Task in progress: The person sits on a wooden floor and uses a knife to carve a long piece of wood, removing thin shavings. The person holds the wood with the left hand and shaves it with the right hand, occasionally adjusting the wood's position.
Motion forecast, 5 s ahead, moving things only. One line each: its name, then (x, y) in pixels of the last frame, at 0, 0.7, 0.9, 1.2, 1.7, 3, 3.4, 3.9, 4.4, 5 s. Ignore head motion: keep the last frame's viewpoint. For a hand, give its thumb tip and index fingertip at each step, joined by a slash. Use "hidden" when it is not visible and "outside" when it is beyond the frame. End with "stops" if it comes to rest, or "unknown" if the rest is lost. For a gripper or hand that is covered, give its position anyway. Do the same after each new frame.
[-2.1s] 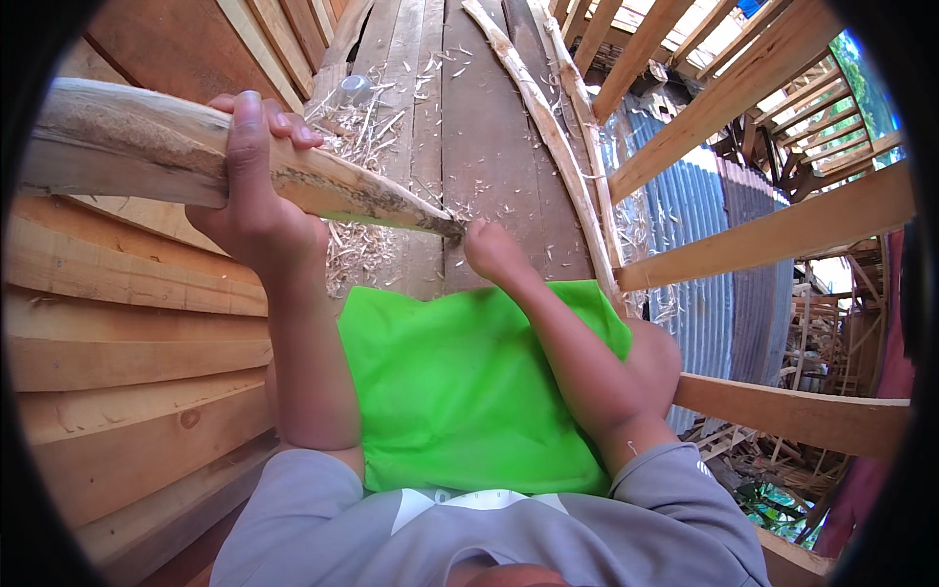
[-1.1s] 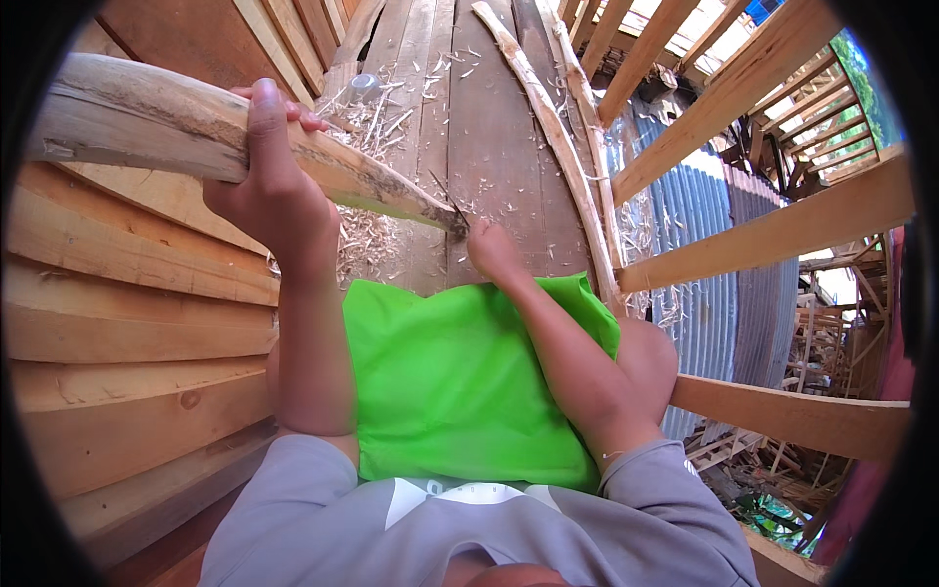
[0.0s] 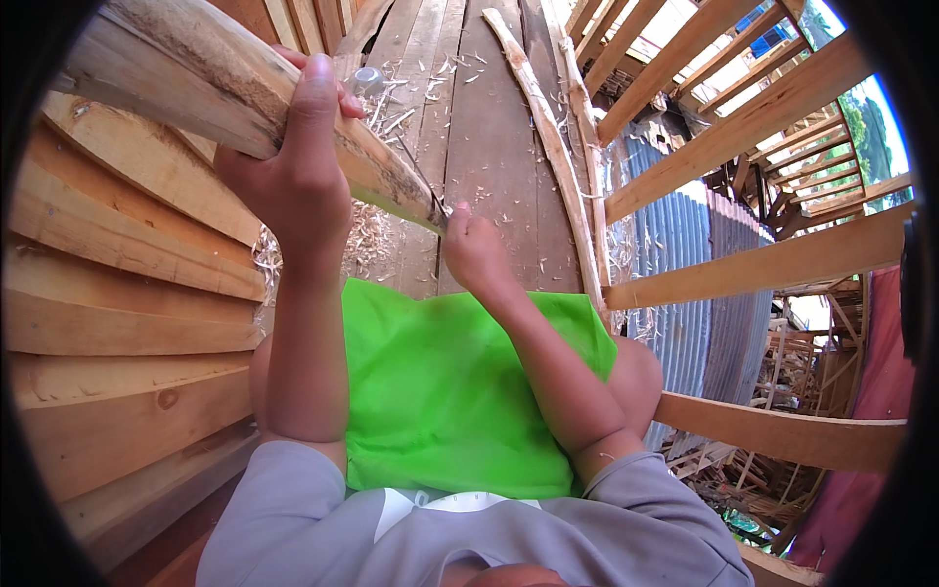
long tapered wooden stave: (276, 110) (287, 132) (303, 144) (301, 149) (289, 154) (293, 197) (289, 195) (286, 186) (288, 191) (286, 198)
knife with dark handle: (433, 194) (459, 199) (467, 185) (474, 194) (460, 167) (456, 183) (448, 187) (440, 182) (447, 182) (459, 191)
left hand: (319, 58)/(313, 68) (350, 110)/(322, 98) (373, 141)/(356, 131) (359, 178)/(348, 151) (316, 150)/(242, 42) (254, 152)/(219, 137) (250, 143)/(216, 144) (251, 123)/(210, 141) (258, 140)/(222, 149) (268, 139)/(224, 149)
right hand: (463, 206)/(461, 243) (474, 202)/(465, 233) (487, 200)/(479, 234) (474, 201)/(469, 230) (447, 203)/(461, 188) (488, 201)/(476, 235) (485, 201)/(470, 232) (477, 189)/(460, 224) (480, 194)/(467, 232) (492, 188)/(479, 223)

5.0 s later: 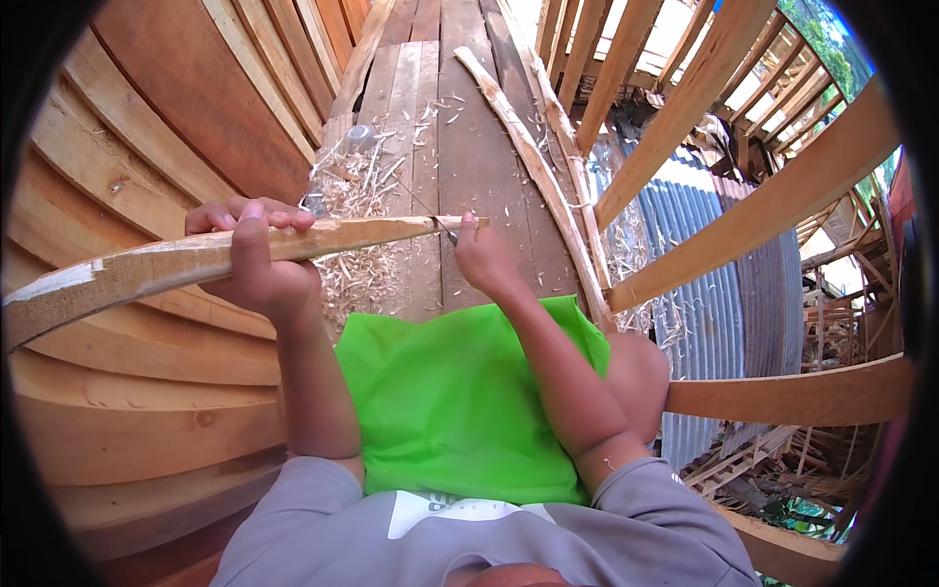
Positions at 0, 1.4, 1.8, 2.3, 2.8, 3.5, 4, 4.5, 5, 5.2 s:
knife with dark handle: (439, 225) (410, 227) (407, 222) (422, 222) (461, 214) (409, 223) (457, 221) (405, 222) (456, 219) (412, 222)
left hand: (253, 207)/(226, 217) (241, 219)/(219, 229) (245, 217)/(218, 228) (246, 209)/(227, 221) (251, 202)/(224, 212) (259, 229)/(233, 222) (263, 230)/(242, 223) (247, 239)/(222, 228) (260, 227)/(239, 220) (252, 236)/(233, 228)
right hand: (466, 216)/(464, 250) (440, 224)/(438, 257) (440, 220)/(441, 254) (452, 218)/(450, 254) (483, 223)/(476, 256) (448, 225)/(444, 262) (481, 224)/(473, 253) (440, 223)/(439, 254) (478, 222)/(470, 252) (442, 221)/(439, 252)

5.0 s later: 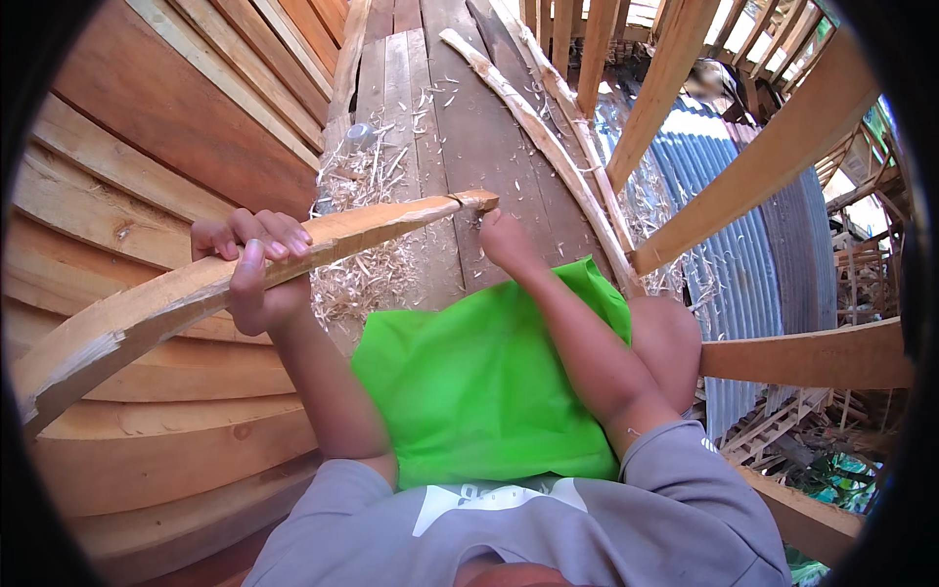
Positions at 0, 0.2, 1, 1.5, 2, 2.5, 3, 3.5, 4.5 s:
long tapered wooden stave: (270, 266) (267, 273) (268, 268) (268, 266) (261, 281) (272, 269) (239, 281) (241, 278) (253, 270)
knife with dark handle: (462, 204) (418, 214) (431, 205) (437, 208) (390, 223) (428, 209) (427, 213) (440, 206) (409, 220)
left hand: (252, 251)/(232, 248) (247, 261)/(229, 257) (245, 252)/(231, 253) (247, 256)/(232, 255) (241, 266)/(219, 263) (254, 256)/(230, 252) (256, 267)/(229, 262) (258, 255)/(229, 252) (285, 227)/(253, 238)
right hand: (484, 204)/(482, 235) (447, 209)/(451, 240) (465, 204)/(464, 231) (462, 207)/(461, 240) (424, 217)/(433, 253) (455, 206)/(457, 239) (451, 200)/(454, 235) (463, 198)/(463, 227) (436, 213)/(442, 246)

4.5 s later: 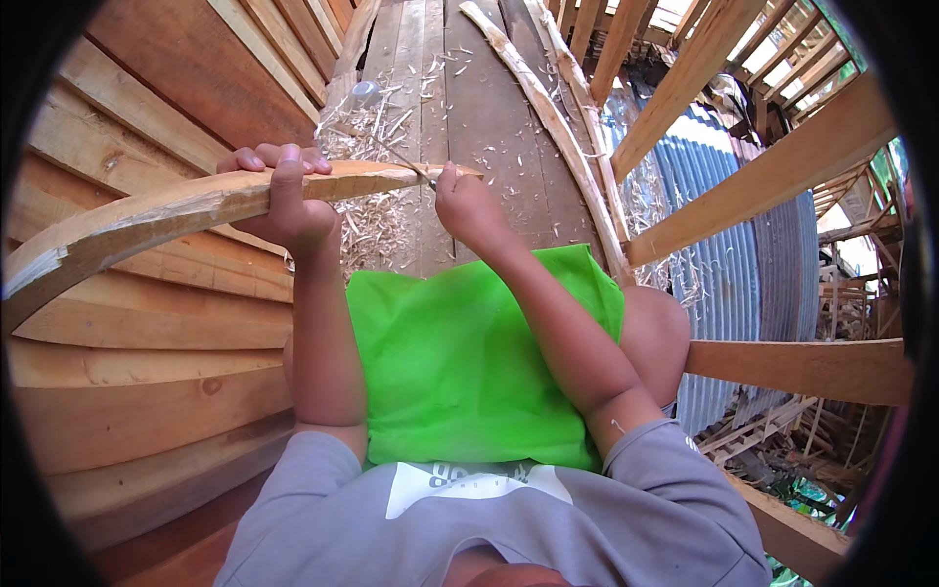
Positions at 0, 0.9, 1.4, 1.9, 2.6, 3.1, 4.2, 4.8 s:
knife with dark handle: (417, 172) (436, 168) (457, 167) (449, 167) (455, 164) (447, 169) (434, 162) (457, 168)
left hand: (292, 151)/(255, 158) (299, 160)/(262, 155) (308, 151)/(271, 150) (301, 158)/(263, 152) (304, 152)/(267, 144) (299, 158)/(261, 155) stops
right hand: (446, 168)/(446, 204) (462, 170)/(460, 200) (485, 171)/(482, 198) (477, 178)/(477, 204) (482, 166)/(478, 192) (470, 179)/(464, 208) (449, 183)/(458, 200) (476, 186)/(486, 199)

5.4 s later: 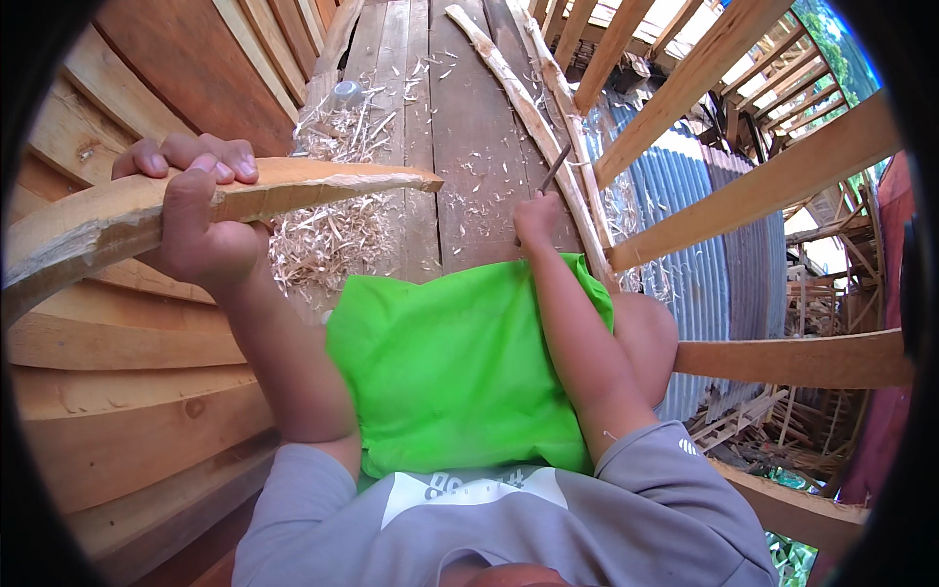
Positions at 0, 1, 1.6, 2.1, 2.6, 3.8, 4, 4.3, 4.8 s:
long tapered wooden stave: (242, 194) (231, 221) (220, 227) (219, 227) (217, 224) (223, 220) (222, 230) (215, 256) (204, 279)
knife with dark handle: (553, 170) (450, 220) (429, 225) (448, 210) (511, 172) (465, 187) (488, 179) (478, 205) (435, 215)
left hand: (203, 165)/(161, 158) (140, 224)/(112, 208) (130, 233)/(105, 214) (127, 241)/(101, 211) (128, 243)/(102, 212) (142, 229)/(111, 204) (140, 238)/(111, 212) (130, 273)/(97, 238) (110, 303)/(83, 262)
right hand: (533, 187)/(537, 194) (460, 237)/(458, 221) (439, 246)/(438, 243) (468, 223)/(469, 223) (510, 193)/(517, 182) (487, 211)/(481, 191) (493, 212)/(507, 181) (479, 235)/(489, 208) (443, 265)/(442, 228)

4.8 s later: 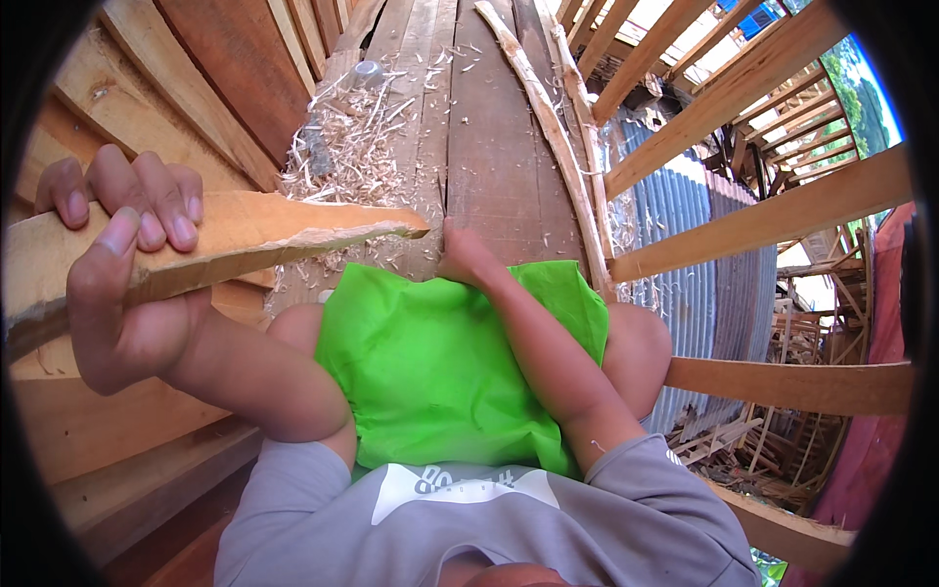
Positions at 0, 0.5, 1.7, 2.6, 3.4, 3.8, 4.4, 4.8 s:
knife with dark handle: (443, 205) (434, 215) (430, 227) (424, 200) (489, 242) (481, 227) (478, 201) (484, 218)
left hand: (110, 248)/(84, 198) (98, 274)/(70, 218) (91, 270)/(72, 216) (90, 287)/(62, 231) unknown
right hand: (446, 256)/(448, 219) (454, 253)/(454, 213) (401, 307)/(431, 261) (437, 231)/(443, 228) (501, 235)/(489, 223) (501, 238)/(486, 224) (503, 216)/(496, 200) (510, 223)/(501, 209)

